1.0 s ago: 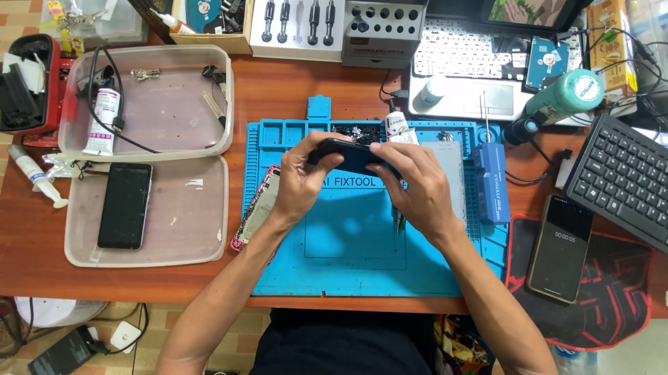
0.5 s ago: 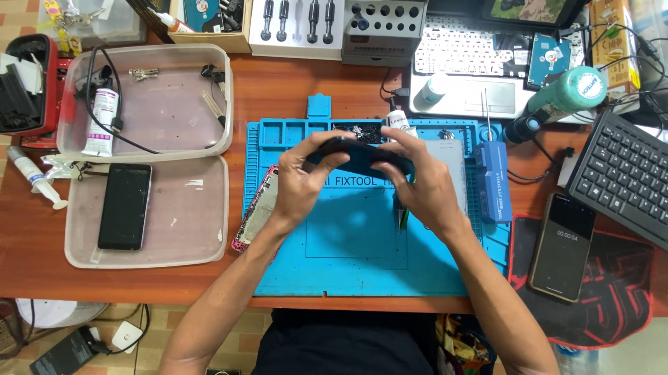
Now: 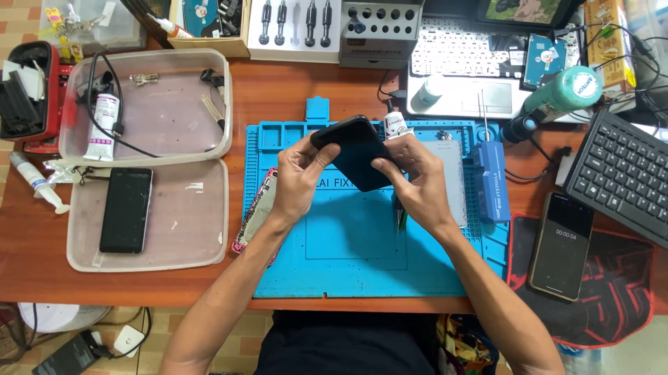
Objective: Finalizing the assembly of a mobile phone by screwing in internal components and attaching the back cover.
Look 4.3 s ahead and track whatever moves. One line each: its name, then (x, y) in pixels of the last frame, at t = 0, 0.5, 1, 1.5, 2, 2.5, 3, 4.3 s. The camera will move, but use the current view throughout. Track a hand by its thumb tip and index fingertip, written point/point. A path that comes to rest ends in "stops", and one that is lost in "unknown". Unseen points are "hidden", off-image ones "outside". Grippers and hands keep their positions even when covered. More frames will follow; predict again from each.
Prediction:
dark blue smartphone: (357, 153) (372, 149) (375, 149) (374, 148) (379, 147) (383, 156) (377, 159) (241, 183)
left hand: (336, 148)/(342, 132) (336, 146)/(343, 138) (344, 152)/(351, 142) (345, 155)/(353, 147) (347, 154)/(352, 145) (349, 178)/(369, 175) (349, 188)/(371, 178) (228, 194)/(213, 171)
right hand: (375, 162)/(374, 148) (411, 138)/(434, 113) (398, 149)/(398, 138) (403, 148)/(401, 135) (415, 149)/(418, 135) (415, 146)/(426, 134) (416, 150)/(417, 142) (475, 127)/(475, 145)

